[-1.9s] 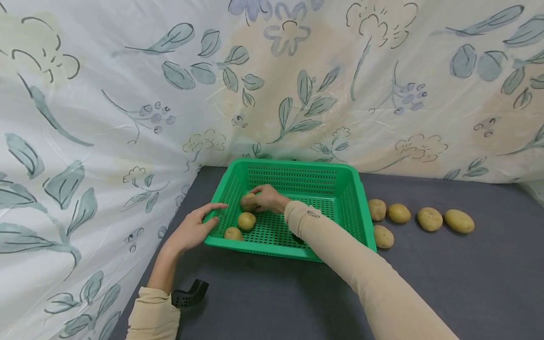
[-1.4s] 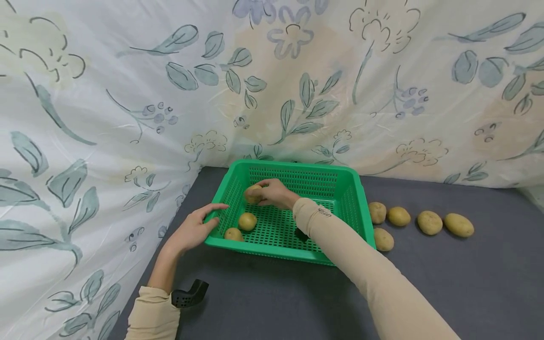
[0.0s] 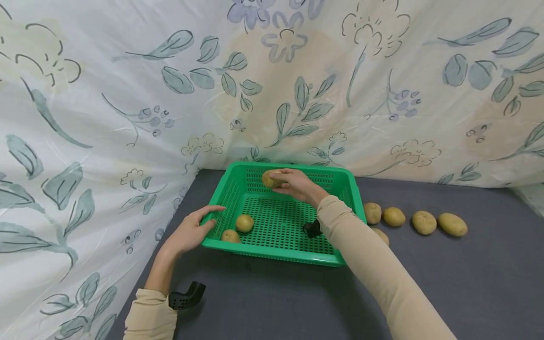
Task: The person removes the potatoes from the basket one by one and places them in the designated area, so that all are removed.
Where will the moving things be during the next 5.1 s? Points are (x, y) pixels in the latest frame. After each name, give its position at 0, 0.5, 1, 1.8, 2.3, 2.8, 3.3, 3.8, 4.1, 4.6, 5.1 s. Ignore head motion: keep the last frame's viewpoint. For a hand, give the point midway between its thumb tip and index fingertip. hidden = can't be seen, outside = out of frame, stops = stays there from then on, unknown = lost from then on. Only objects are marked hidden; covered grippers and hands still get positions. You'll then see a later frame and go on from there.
brownish oval potato: (272, 179) (274, 173) (288, 168) (310, 164) (329, 160) (358, 172) (369, 187) (379, 205) (386, 213) (399, 229) (401, 235)
right hand: (273, 173) (278, 167) (292, 161) (316, 157) (337, 153) (364, 165) (376, 181) (387, 199) (397, 206) (406, 222) (407, 228)

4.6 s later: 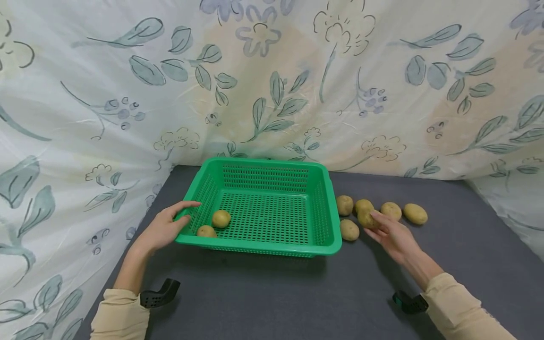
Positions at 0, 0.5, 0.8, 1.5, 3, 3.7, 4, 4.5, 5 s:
brownish oval potato: (368, 218) (371, 224) (371, 225) (374, 228) stops
right hand: (375, 212) (375, 218) (377, 219) (382, 222) (377, 223) (378, 222) (382, 222) (391, 219) (401, 200)

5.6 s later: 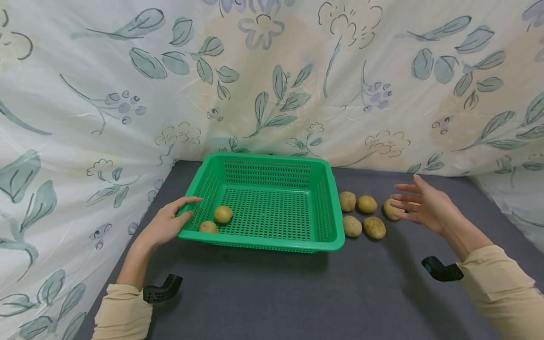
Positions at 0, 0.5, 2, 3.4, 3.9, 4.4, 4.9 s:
right hand: (406, 180) (394, 170) (337, 158) (296, 149) (281, 148) (271, 150) (262, 153)

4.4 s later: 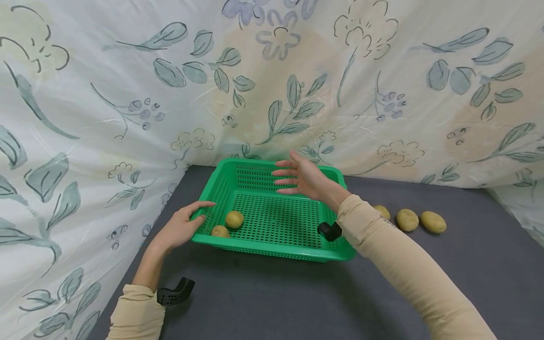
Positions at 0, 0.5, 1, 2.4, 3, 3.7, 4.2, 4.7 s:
right hand: (284, 157) (275, 160) (268, 162) (249, 180) (244, 189) (237, 201) (227, 211) (223, 217)

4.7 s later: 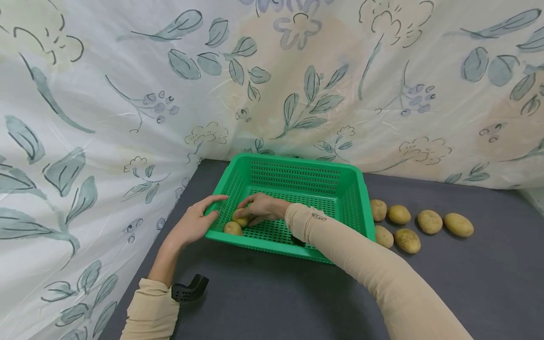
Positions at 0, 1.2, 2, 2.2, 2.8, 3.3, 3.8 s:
small round yellow potato: (241, 217) (248, 204) (264, 187) (271, 183) (288, 177) (298, 176) (308, 172)
right hand: (236, 214) (246, 201) (265, 182) (271, 178) (290, 171) (300, 170) (310, 166)

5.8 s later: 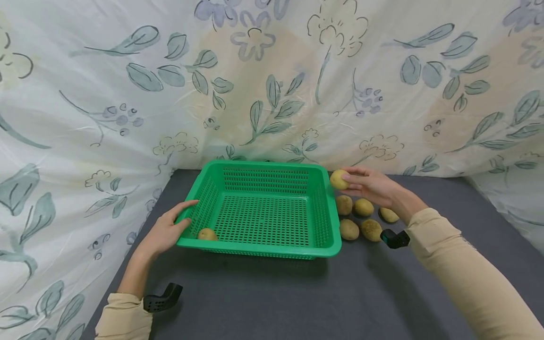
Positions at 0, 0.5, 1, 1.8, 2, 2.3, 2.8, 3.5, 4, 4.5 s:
small round yellow potato: (340, 179) (350, 186) (366, 196) (388, 214) (391, 218) (392, 222) (394, 228) (393, 230) (396, 231) (399, 232)
right hand: (344, 173) (355, 180) (371, 191) (395, 208) (401, 210) (402, 215) (399, 222) (395, 225) (399, 224) (404, 221)

